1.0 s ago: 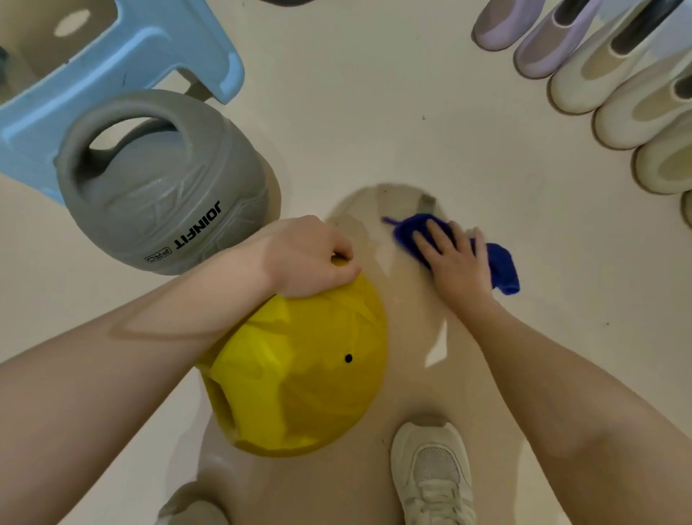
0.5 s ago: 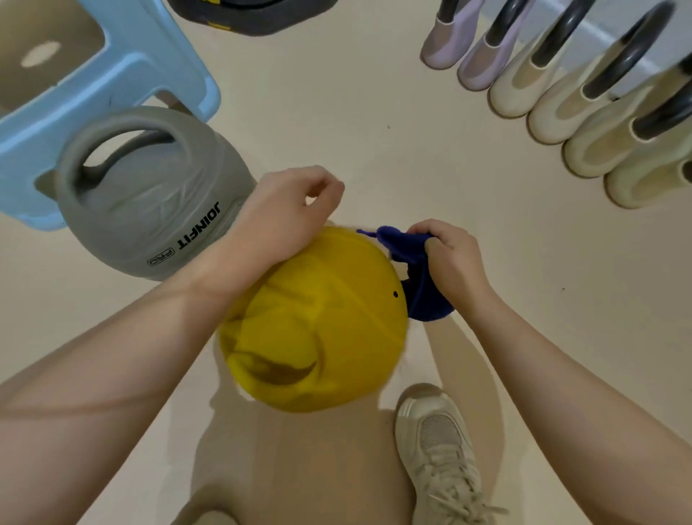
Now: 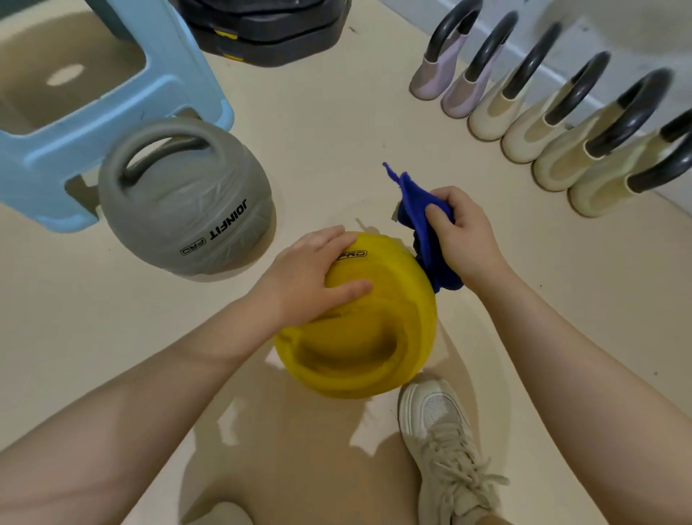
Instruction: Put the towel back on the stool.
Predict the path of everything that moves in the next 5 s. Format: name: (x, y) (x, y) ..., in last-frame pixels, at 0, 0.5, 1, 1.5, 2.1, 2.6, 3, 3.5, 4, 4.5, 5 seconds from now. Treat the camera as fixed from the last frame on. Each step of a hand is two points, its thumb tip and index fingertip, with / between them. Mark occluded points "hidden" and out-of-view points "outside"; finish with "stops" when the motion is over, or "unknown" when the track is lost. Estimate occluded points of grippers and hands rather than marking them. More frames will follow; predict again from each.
blue towel: (426, 229) (415, 214) (400, 186) (315, 136) outside hidden hidden hidden hidden hidden outside
yellow medicine ball with handles: (357, 314) (359, 268) (367, 268) (359, 274) stops
left hand: (370, 282)/(361, 228) (345, 248)/(323, 194) (337, 230)/(314, 185) (307, 139)/(322, 139) outside unknown
right hand: (430, 206)/(419, 204) (424, 206)/(414, 200) (413, 182)/(395, 172) (332, 80)/(314, 84) outside/(337, 11) unknown

